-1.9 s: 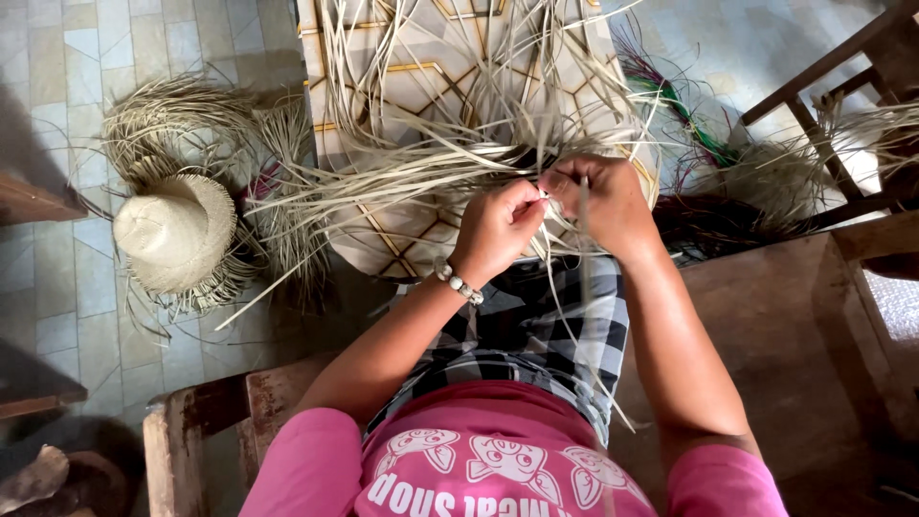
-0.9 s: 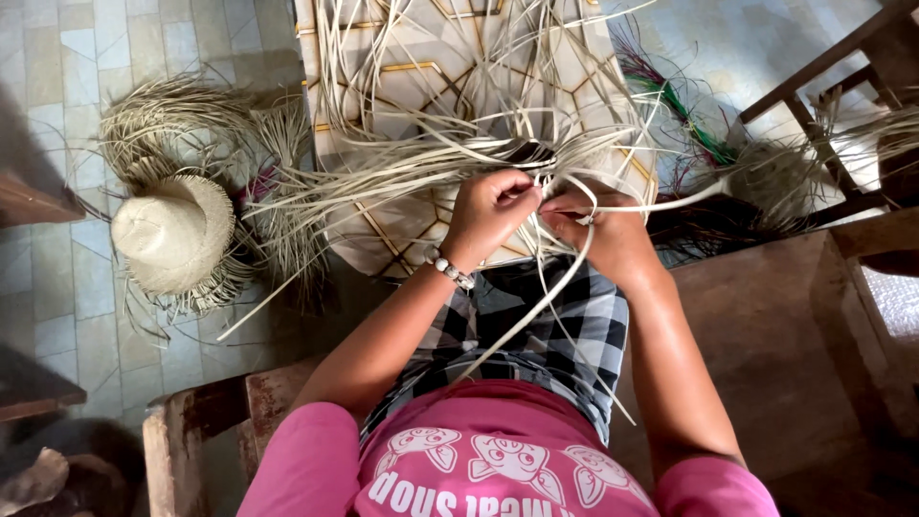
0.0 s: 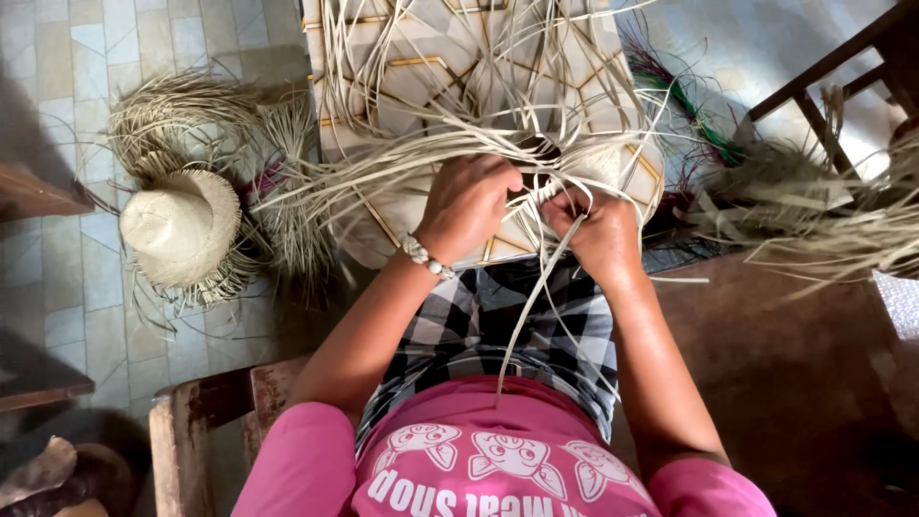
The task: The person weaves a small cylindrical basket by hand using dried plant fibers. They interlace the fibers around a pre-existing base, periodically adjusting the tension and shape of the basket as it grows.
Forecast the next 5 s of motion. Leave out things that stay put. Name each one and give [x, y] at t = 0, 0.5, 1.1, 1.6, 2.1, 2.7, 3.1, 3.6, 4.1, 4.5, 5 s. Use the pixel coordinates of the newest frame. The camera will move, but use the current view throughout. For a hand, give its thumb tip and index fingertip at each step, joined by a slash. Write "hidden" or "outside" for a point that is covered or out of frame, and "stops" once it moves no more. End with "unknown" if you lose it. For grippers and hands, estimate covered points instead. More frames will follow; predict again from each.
partly woven straw basket with loose fiber ends: [586, 172] [596, 167] [579, 175] [575, 171] [572, 175] [579, 176] [588, 172] [577, 184] [575, 185] [576, 185] [582, 190]
left hand: [505, 189]/[515, 191] [546, 193]/[546, 190] [547, 177]/[540, 181] [530, 166]/[525, 169] [548, 192]/[542, 184] [544, 191]/[542, 192] [541, 187]/[542, 190] [556, 192]/[548, 188] [559, 192]/[551, 200] [561, 187]/[538, 205] [554, 194]/[557, 190]
right hand: [544, 211]/[552, 211] [545, 204]/[545, 212] [550, 169]/[548, 167] [558, 169]/[540, 138] [543, 153]/[541, 158] [576, 179]/[569, 195] [566, 210]/[573, 222] [547, 168]/[542, 164] [556, 171]/[556, 169] [593, 208]/[581, 185] [610, 198]/[606, 195]

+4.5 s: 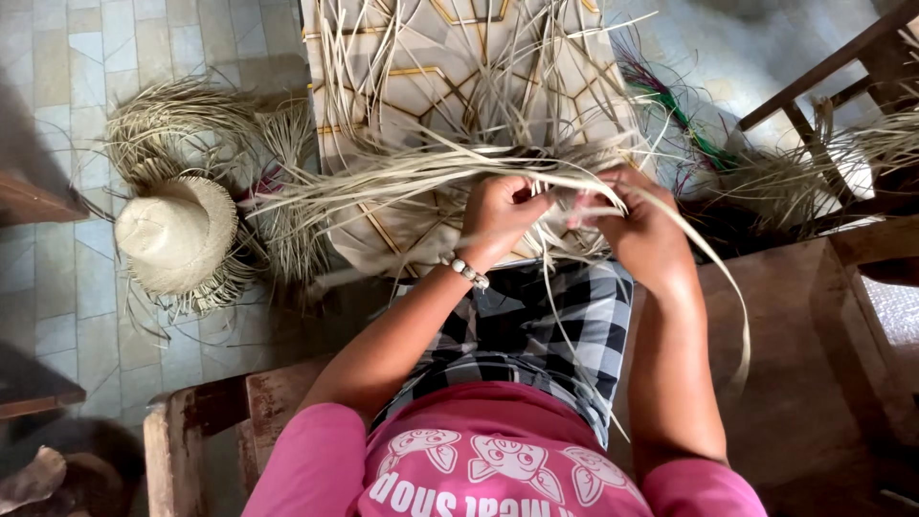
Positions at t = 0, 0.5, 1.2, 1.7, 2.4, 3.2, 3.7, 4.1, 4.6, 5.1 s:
partly woven straw basket with loose fiber ends: [572, 194] [578, 199] [573, 189] [560, 196] [559, 174] [553, 154] [552, 165] [549, 160] [538, 165] [536, 160]
left hand: [556, 196]/[534, 214] [550, 203]/[552, 199] [555, 197]/[545, 189] [543, 188]/[529, 184] [547, 180]/[533, 175] [526, 144]/[512, 158] [525, 155]/[513, 164] [392, 7]/[397, 23] [509, 187]/[490, 156] [518, 189]/[508, 173]
right hand: [588, 217]/[576, 194] [605, 207]/[601, 203] [590, 178]/[591, 165] [541, 181]/[544, 171] [579, 151]/[575, 165] unknown

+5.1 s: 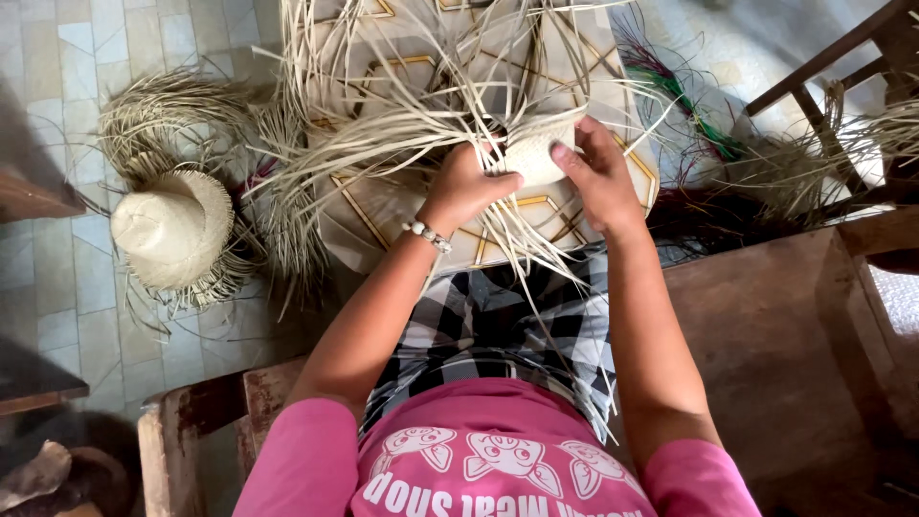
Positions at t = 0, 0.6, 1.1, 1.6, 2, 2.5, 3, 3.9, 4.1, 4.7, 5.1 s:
partly woven straw basket with loose fiber ends: [540, 151] [542, 162] [542, 171] [540, 181] [541, 173] [538, 171] [545, 174] [545, 123] [543, 116] [560, 119] [556, 113]
left hand: [521, 181]/[511, 164] [522, 180]/[517, 159] [518, 184]/[513, 160] [506, 208]/[501, 171] [515, 201]/[505, 161] [509, 202]/[505, 160] [530, 188]/[512, 159] [510, 133]/[510, 133] [504, 136]/[503, 133] [544, 176]/[539, 149] [515, 169]/[531, 157]
right hand: [554, 146]/[567, 117] [538, 171]/[565, 121] [551, 179]/[570, 141] [545, 221]/[577, 171] [547, 204]/[577, 153] [522, 208]/[585, 142] [580, 187]/[575, 117] [564, 168]/[567, 170] [565, 177]/[569, 174] [554, 197]/[566, 152] [561, 201]/[552, 174]

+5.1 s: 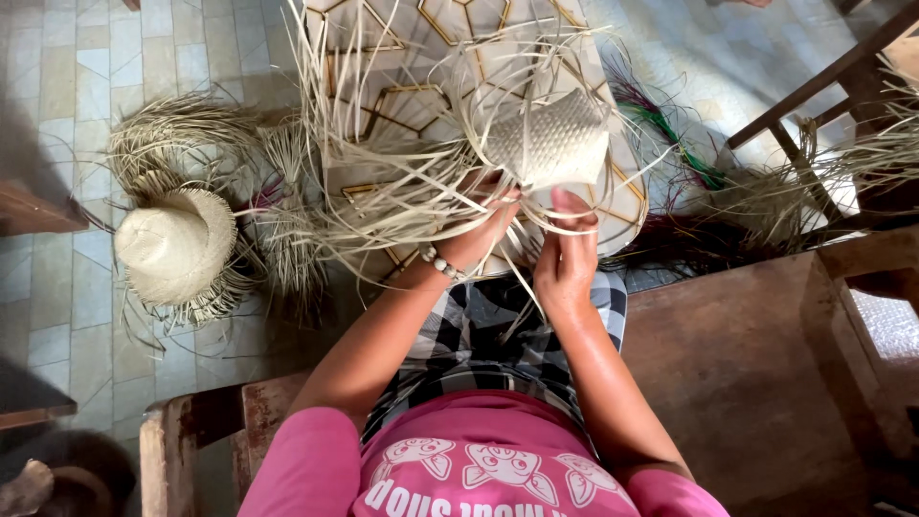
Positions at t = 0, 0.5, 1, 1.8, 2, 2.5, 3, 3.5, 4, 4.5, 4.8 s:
partly woven straw basket with loose fiber ends: [550, 142] [559, 144] [559, 149] [564, 170] [552, 196] [538, 159] [496, 124] [474, 129] [495, 93] [542, 143] [524, 113]
left hand: [513, 192]/[528, 182] [528, 200]/[527, 188] [527, 196]/[536, 171] [552, 211]/[544, 180] [536, 208]/[521, 194] [501, 195]/[507, 182] [449, 127]/[465, 125] [463, 125]/[489, 126] [463, 135]/[453, 122] [510, 189]/[496, 151] [483, 135]/[485, 120]
right hand: [556, 220]/[547, 195] [572, 212]/[586, 220] [598, 216]/[628, 216] [592, 198]/[569, 169] [588, 219]/[553, 156] [598, 157]/[611, 108] [488, 249]/[486, 202] [444, 267]/[457, 201] [613, 184]/[610, 160] [523, 195]/[529, 178] [560, 187]/[527, 187]

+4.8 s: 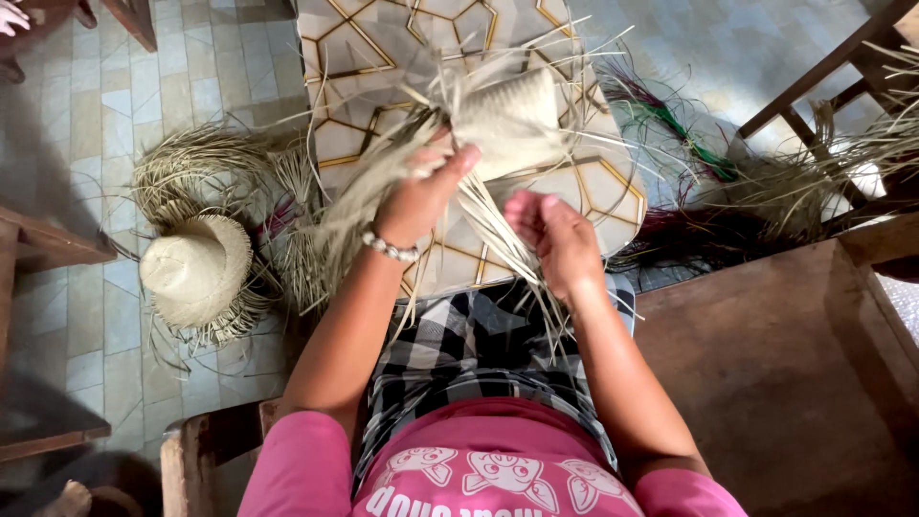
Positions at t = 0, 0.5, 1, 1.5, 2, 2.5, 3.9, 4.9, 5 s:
partly woven straw basket with loose fiber ends: [510, 125] [531, 207] [533, 192] [534, 142] [527, 136] [515, 143] [522, 206] [535, 200] [540, 202]
left hand: [472, 150]/[473, 134] [487, 174]/[491, 161] [511, 197]/[508, 184] [523, 138]/[496, 167] [520, 127]/[497, 119] [504, 153]/[488, 151] [445, 198]/[432, 206] [508, 201]/[495, 144] [518, 191]/[514, 149]
right hand: [548, 196]/[517, 197] [602, 176]/[550, 147] [566, 183]/[550, 162] [573, 182]/[570, 160] [491, 225]/[522, 165] [634, 209]/[646, 153] [511, 238]/[518, 188] [496, 188]/[507, 191] [470, 189]/[480, 192]

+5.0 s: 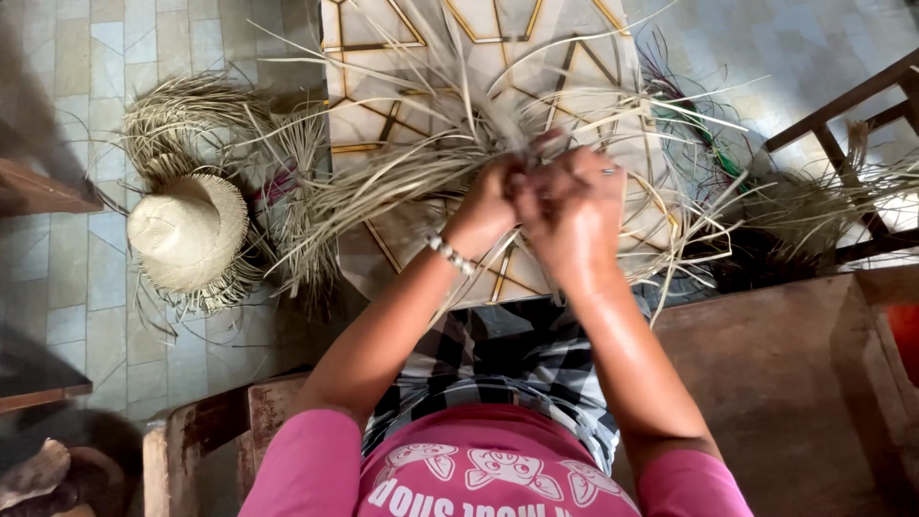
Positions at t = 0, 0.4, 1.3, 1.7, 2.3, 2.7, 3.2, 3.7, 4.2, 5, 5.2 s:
partly woven straw basket with loose fiber ends: [582, 204] [590, 204] [572, 210] [568, 211] [569, 210] [566, 209] [553, 209] [551, 218] [550, 213] [565, 199] [564, 201]
left hand: [555, 187]/[556, 140] [555, 178]/[561, 149] [498, 216]/[517, 199] [431, 205]/[433, 205] [539, 178]/[546, 175] [523, 207]/[523, 210] [264, 165]/[269, 194] [483, 226]/[486, 222] [482, 222]/[486, 224] [496, 216]/[503, 212] [506, 213]/[504, 206]
right hand: [510, 184]/[520, 188] [482, 283]/[481, 267] [557, 199]/[541, 185] [552, 197]/[547, 212] [557, 202]/[549, 165] [540, 205]/[532, 196] [534, 207]/[525, 204] [523, 219]/[510, 208] [530, 204]/[527, 198] [551, 54]/[549, 52] [614, 98]/[608, 61]

